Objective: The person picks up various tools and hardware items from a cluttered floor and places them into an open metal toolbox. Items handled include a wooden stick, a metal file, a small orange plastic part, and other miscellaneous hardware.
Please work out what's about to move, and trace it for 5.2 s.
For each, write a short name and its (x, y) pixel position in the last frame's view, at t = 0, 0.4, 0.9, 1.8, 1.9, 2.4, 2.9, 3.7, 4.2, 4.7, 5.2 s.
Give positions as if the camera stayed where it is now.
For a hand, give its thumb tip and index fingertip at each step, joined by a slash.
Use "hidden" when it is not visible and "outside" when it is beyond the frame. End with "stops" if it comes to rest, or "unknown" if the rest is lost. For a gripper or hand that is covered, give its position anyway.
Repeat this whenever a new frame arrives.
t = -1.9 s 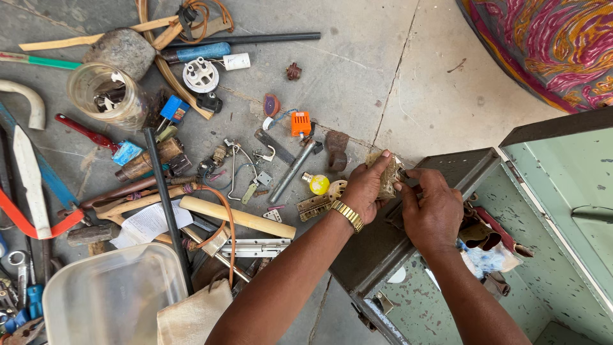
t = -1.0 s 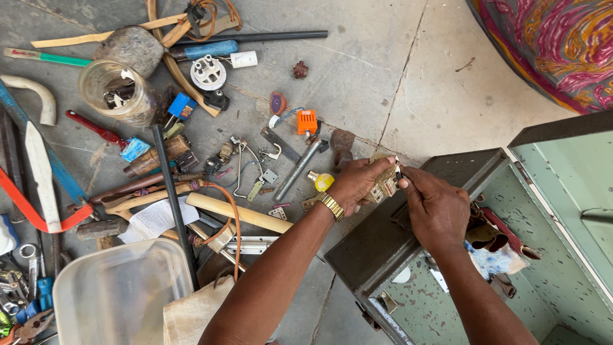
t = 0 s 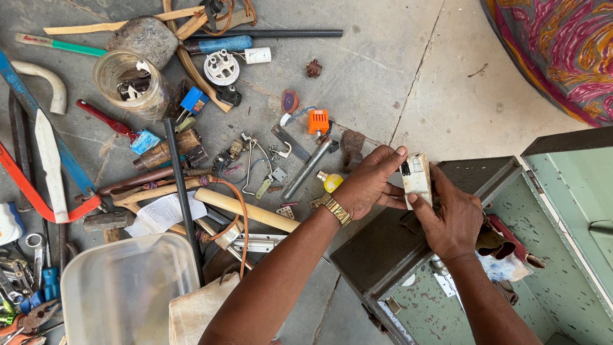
off-white circuit breaker: (417, 180) (418, 181) (419, 180) (422, 179) (423, 178) (419, 180) (436, 176) (510, 207) (408, 291) (385, 285) (383, 282)
left hand: (401, 149)/(405, 164) (396, 155)/(403, 153) (410, 178)/(416, 153) (398, 185)/(405, 169) (401, 190)/(407, 162) (406, 184)/(409, 158) (426, 259)/(415, 202) (441, 238)/(428, 201) (433, 230)/(415, 200) stops
right hand: (408, 194)/(434, 164) (411, 193)/(433, 170) (413, 195)/(434, 173) (405, 200)/(448, 168) (408, 196)/(451, 167) (401, 198)/(441, 167) (411, 182)/(468, 165) (479, 215)/(525, 203) (405, 302)/(411, 283) (387, 303)/(389, 271) (384, 302)/(384, 269)

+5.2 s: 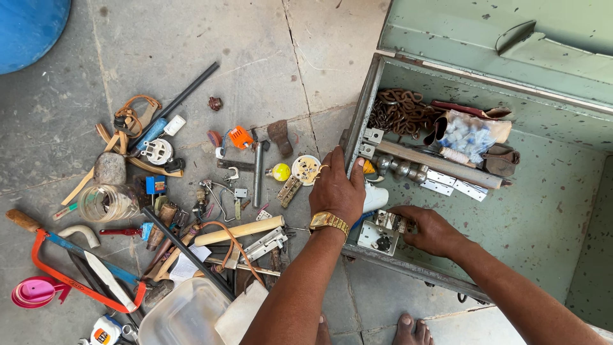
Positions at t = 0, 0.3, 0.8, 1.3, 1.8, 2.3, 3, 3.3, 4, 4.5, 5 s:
white cylindrical capacitor with wires: (175, 125) (175, 125) (175, 125) (175, 125) (175, 125) (175, 125) (175, 125) (175, 125) (175, 125) (172, 140) (146, 157)
wooden slingshot with orange bands: (130, 122) (130, 122) (130, 122) (130, 122) (130, 122) (130, 122) (130, 122) (130, 122) (117, 128) (114, 134) (114, 134)
blue-handled tool: (151, 132) (151, 132) (151, 132) (151, 132) (151, 132) (151, 132) (151, 132) (151, 132) (151, 132) (140, 165) (143, 160)
left hand: (360, 161)/(338, 147) (360, 161)/(337, 148) (369, 172)/(348, 156) (378, 171)/(355, 161) (377, 171)/(357, 169) (373, 177)/(350, 161) (334, 188)/(330, 181) (225, 158)/(207, 144) (178, 146)/(147, 130) (201, 150)/(178, 152) (190, 183)/(173, 162)
right hand: (406, 238)/(391, 209) (404, 237)/(389, 209) (345, 139)/(357, 112) (337, 133)/(335, 107) (335, 144)/(331, 136) (336, 139)/(339, 146) (335, 152)/(339, 152) (339, 153)/(342, 152) (338, 149)/(342, 149) (338, 149)/(344, 149) (346, 152)/(352, 152)

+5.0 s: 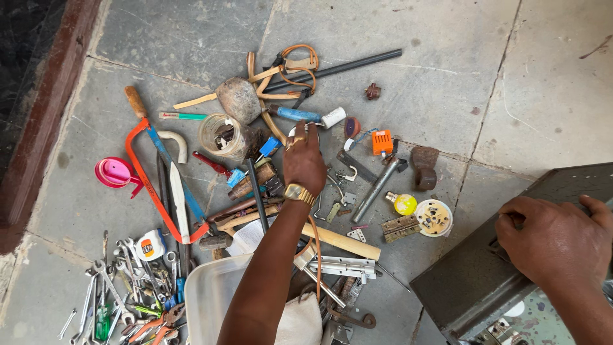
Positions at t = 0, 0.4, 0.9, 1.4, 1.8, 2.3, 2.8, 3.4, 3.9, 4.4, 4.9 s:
white cylindrical capacitor with wires: (333, 117) (333, 117) (320, 129) (372, 130) (492, 195) (497, 187) (486, 189) (490, 183) (511, 201) (529, 202) (524, 198)
round white and black plug adapter: (296, 133) (296, 133) (296, 133) (296, 133) (296, 133) (296, 133) (296, 133) (296, 133) (296, 133) (301, 128) (330, 120)
left hand: (313, 152)/(311, 122) (294, 145)/(290, 123) (303, 137)/(300, 135) (353, 123)/(351, 122) (466, 167)/(462, 165) (467, 182)/(449, 156) (477, 172)/(479, 175) (478, 172)/(492, 172) (503, 190)/(501, 185) (315, 136)/(295, 121) (314, 124)/(316, 119)
right hand: (512, 225)/(516, 228) (508, 225)/(516, 221) (511, 220)/(516, 217) (511, 219)/(514, 219) (489, 213)/(507, 188) (497, 200)/(513, 183) (489, 208)/(505, 187) (503, 195)/(513, 181) (512, 215)/(528, 191) (523, 214)/(539, 189) (520, 211)/(531, 188)

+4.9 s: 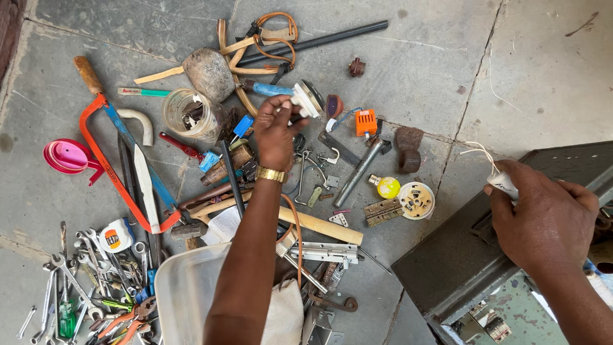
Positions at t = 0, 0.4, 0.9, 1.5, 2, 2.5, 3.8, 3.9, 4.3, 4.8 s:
round white and black plug adapter: (307, 99) (348, 136) (364, 145) (380, 155) (374, 151) (355, 134) (384, 166) (393, 181) (399, 188) (399, 189)
left hand: (288, 103)/(291, 98) (330, 118)/(343, 108) (350, 129)/(367, 126) (372, 149)/(366, 133) (363, 130)/(378, 117) (364, 140)/(369, 118) (399, 187)/(415, 163) (398, 193)/(426, 178) (397, 200)/(435, 190) (392, 211)/(432, 192)

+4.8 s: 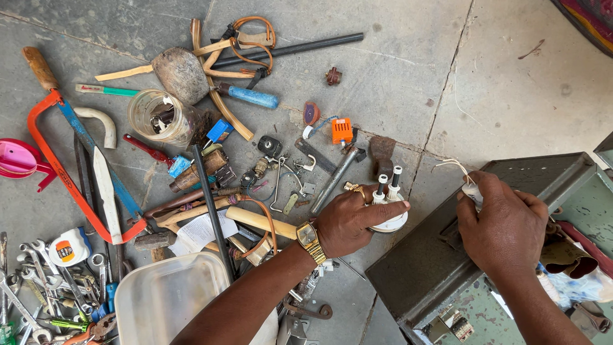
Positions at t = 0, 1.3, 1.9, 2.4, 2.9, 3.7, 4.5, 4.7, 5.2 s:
round white and black plug adapter: (388, 208) (378, 193) (375, 196) (387, 190) (385, 191) (405, 198) (400, 202) (401, 203) (411, 209)
left hand: (367, 222)/(407, 204) (379, 209)/(385, 174) (384, 203)/(385, 184) (392, 215)/(388, 165) (379, 190)/(369, 150) (409, 224)/(397, 172) (397, 212)/(393, 193) (398, 212)/(394, 191) (383, 193)/(409, 201)
right hand: (462, 197)/(473, 180) (465, 197)/(476, 180) (464, 196)/(476, 180) (465, 195)/(476, 179) (466, 197)/(477, 181) (463, 197)/(475, 181) (463, 197)/(476, 181) (463, 197)/(475, 181) (464, 183)/(481, 175)

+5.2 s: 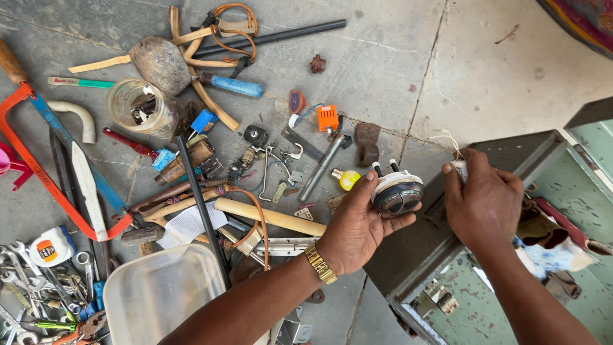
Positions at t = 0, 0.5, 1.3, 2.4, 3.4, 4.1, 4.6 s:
white cylindrical capacitor with wires: (459, 169) (467, 170) (573, 216) (458, 251) (453, 251) stops
round white and black plug adapter: (397, 193) (463, 252) (469, 238) (471, 238) (551, 248) (454, 267) (445, 264)
left hand: (368, 178)/(394, 185) (478, 287)/(451, 233) (471, 250)/(458, 225) (464, 254)/(463, 231) (476, 250)/(463, 213) (469, 248)/(457, 212) (469, 249)/(457, 212)
right hand: (445, 165)/(460, 157) (452, 162)/(468, 167) (564, 195)/(550, 192) (459, 245)/(467, 227) (566, 251)/(569, 254) (456, 269)/(460, 267) (446, 273)/(450, 265)

